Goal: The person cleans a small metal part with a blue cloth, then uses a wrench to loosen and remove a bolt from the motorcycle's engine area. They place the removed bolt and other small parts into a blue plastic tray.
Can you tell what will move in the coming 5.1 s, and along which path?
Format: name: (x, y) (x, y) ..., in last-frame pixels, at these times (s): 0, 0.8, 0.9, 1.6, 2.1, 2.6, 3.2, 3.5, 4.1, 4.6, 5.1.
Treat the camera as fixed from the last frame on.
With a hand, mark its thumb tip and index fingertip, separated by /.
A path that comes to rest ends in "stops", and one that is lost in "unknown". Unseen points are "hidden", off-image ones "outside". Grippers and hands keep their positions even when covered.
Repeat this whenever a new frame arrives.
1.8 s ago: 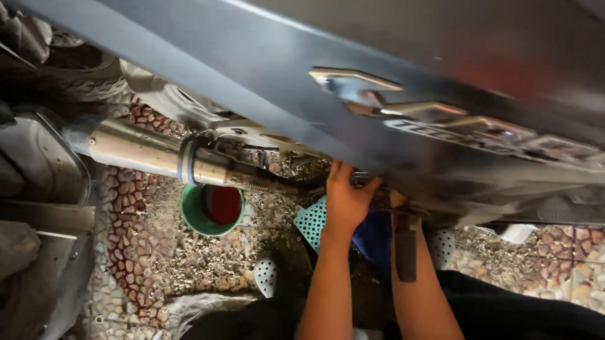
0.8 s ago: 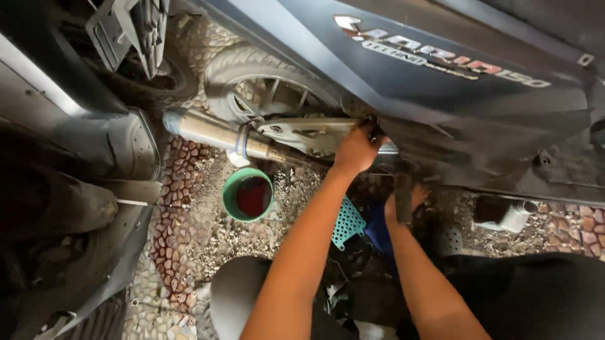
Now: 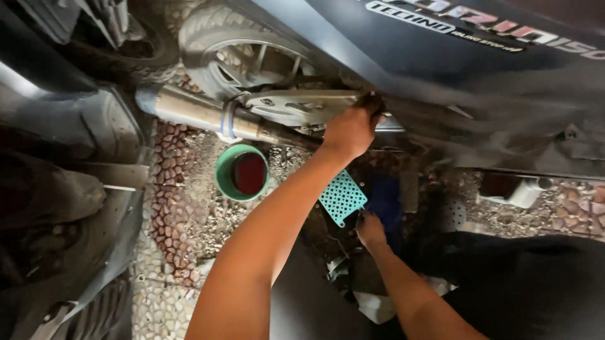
teal perforated metal plate: (342, 196) (342, 196) (342, 196) (344, 197) (343, 211) (366, 302) (413, 268) (417, 250) (431, 209) (409, 208) (402, 206)
blue cloth: (384, 200) (426, 183) stops
left hand: (382, 115)/(382, 107) (381, 117)/(381, 109) (382, 117)/(380, 109) (380, 119)/(381, 108) (376, 122)/(376, 115) (365, 122)/(372, 114) (370, 194)/(382, 180) (372, 181)/(381, 177) (370, 184)/(371, 161) (332, 137)/(337, 125) (322, 136)/(324, 127)
right hand: (359, 219)/(360, 209) (398, 193)/(419, 186) (383, 193)/(395, 190) (355, 207)/(354, 209) (373, 206)/(376, 198) (402, 221)/(386, 200) (472, 174)/(468, 137) (475, 164)/(460, 146) (481, 204)/(489, 176) (428, 200)/(435, 187) (395, 211)/(399, 206)

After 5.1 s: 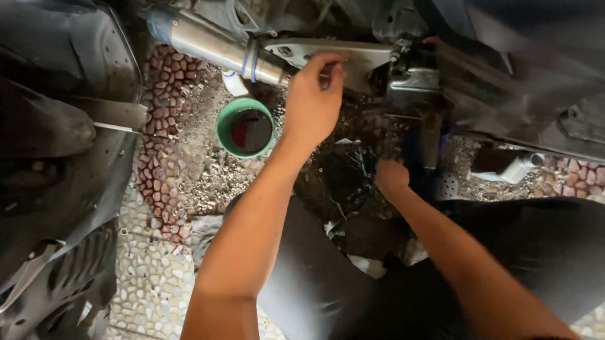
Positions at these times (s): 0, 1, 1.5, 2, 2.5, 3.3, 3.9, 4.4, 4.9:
teal perforated metal plate: (406, 148) (388, 158) stops
black plastic cover: (348, 175) (348, 175) (330, 163) hidden hidden hidden hidden hidden (311, 146)
handful of brass spacers and bolts: hidden hidden hidden hidden hidden (356, 175) (362, 161) (389, 141) (443, 137)
left hand: (340, 67)/(341, 59) (346, 68)/(348, 62) (348, 68)/(348, 61) (346, 59)/(348, 52) (353, 60)/(355, 52) (348, 58)/(349, 50) (352, 66)/(353, 63) (374, 79)/(381, 80) (384, 97)/(413, 93)
right hand: (382, 175)/(385, 171) (320, 203)/(332, 190) (336, 201)/(324, 184) (343, 182)/(351, 162) (349, 180)/(344, 161) (353, 177)/(354, 174) (359, 150)/(360, 153) (391, 127)/(384, 134) (457, 104)/(406, 103)

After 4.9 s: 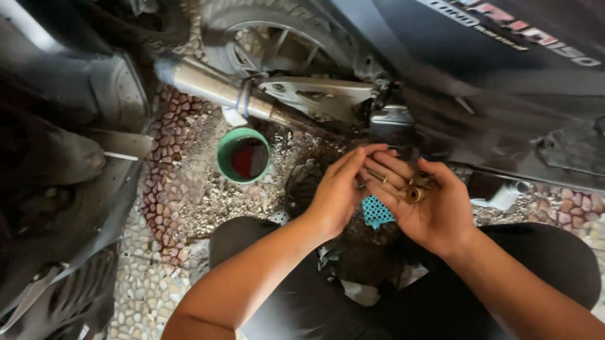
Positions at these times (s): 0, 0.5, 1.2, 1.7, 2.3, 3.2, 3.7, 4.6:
handful of brass spacers and bolts: (412, 187) (420, 203) (424, 184) (393, 188) (377, 191) (383, 209) (385, 210) (342, 232)
left hand: (359, 151)/(384, 148) (372, 198)/(397, 179) (354, 154)/(368, 161) (368, 176)/(395, 158) (347, 139)/(415, 156) (358, 154)/(418, 172) (351, 151)/(414, 168) (307, 193)/(369, 188)
right hand: (421, 160)/(380, 156) (435, 172)/(388, 168) (435, 170)/(415, 169) (427, 182)/(414, 177) (425, 198)/(423, 183) (384, 221)/(385, 199) (377, 215)/(388, 200) (375, 247)/(375, 242)

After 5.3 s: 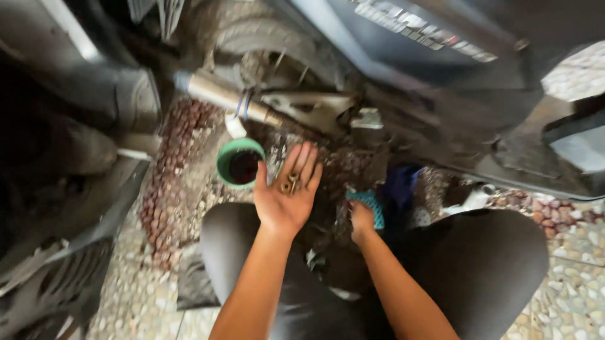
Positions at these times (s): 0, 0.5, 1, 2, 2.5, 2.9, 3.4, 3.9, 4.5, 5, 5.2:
teal perforated metal plate: (368, 208) (368, 208) (359, 178) (315, 149) (315, 149) (315, 149) (339, 147) (343, 140) (350, 146) (325, 142) (303, 148)
black plastic cover: (300, 158) (300, 158) (300, 158) (300, 158) (300, 158) (314, 176) (330, 151) (333, 145) (336, 148) (316, 143) hidden
handful of brass spacers and bolts: (289, 184) (280, 176) (284, 171) (280, 171) (278, 172) (276, 168) (272, 167) (267, 166) stops
left hand: (259, 162)/(300, 146) (250, 156)/(285, 138) (252, 152)/(287, 136) (250, 152)/(286, 136) (249, 154)/(282, 138) (246, 151)/(279, 134) (242, 151)/(276, 133) (238, 150)/(270, 132) (234, 150)/(266, 131) stops
right hand: (352, 200)/(346, 201) (337, 221)/(345, 215) (349, 215)/(376, 200) (335, 215)/(336, 215) (332, 227)/(333, 226) (336, 214)/(337, 213) (361, 203)/(361, 202) (372, 193)/(369, 198) (378, 195)/(369, 204) (348, 205)/(348, 202) (331, 216)/(332, 210)

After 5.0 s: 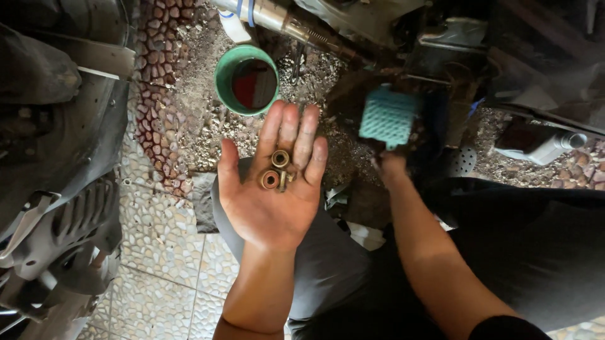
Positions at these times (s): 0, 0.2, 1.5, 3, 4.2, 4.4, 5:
teal perforated metal plate: (389, 117) (348, 131) (388, 110) stops
handful of brass spacers and bolts: (277, 172) (277, 175) (276, 185) (280, 173) (279, 181) (279, 181) (282, 187)
left hand: (224, 143)/(280, 105) (224, 146)/(280, 108) (223, 156)/(279, 121) (225, 145)/(280, 102) (225, 152)/(279, 115) (224, 152)/(277, 114) (229, 160)/(283, 128)
right hand: (382, 152)/(383, 148) (359, 166)/(362, 158) (379, 162)/(384, 161) (389, 170)/(393, 166) (414, 140)/(418, 138) (414, 132)/(417, 130) (395, 186)/(409, 173)

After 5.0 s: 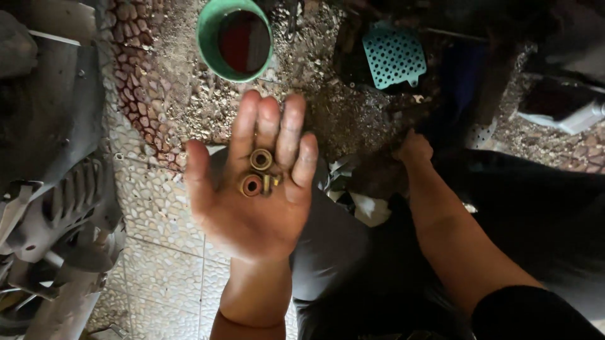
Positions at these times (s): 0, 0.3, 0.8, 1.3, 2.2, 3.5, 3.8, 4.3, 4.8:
handful of brass spacers and bolts: (259, 176) (264, 169) (304, 173) (392, 162) hidden (383, 156) (380, 163) (389, 164) hidden
brass spacer: hidden hidden (394, 100) (501, 155) (477, 209) (449, 107) (437, 125) (443, 127) (446, 135)
left hand: (192, 145)/(253, 103) (203, 143)/(259, 98) (279, 142)/(312, 135) (464, 174)/(476, 143) (460, 239)/(507, 225) (447, 131)/(440, 92) (431, 145)/(428, 114) (440, 147)/(440, 118) (447, 155)/(444, 125)
right hand: (395, 153)/(411, 137) (395, 141)/(403, 138) (387, 112)/(401, 94) (485, 168)/(531, 140) (485, 202)/(476, 176) (395, 113)/(382, 117) (405, 136)/(412, 116) (413, 130)/(418, 117) (375, 150)/(373, 141)

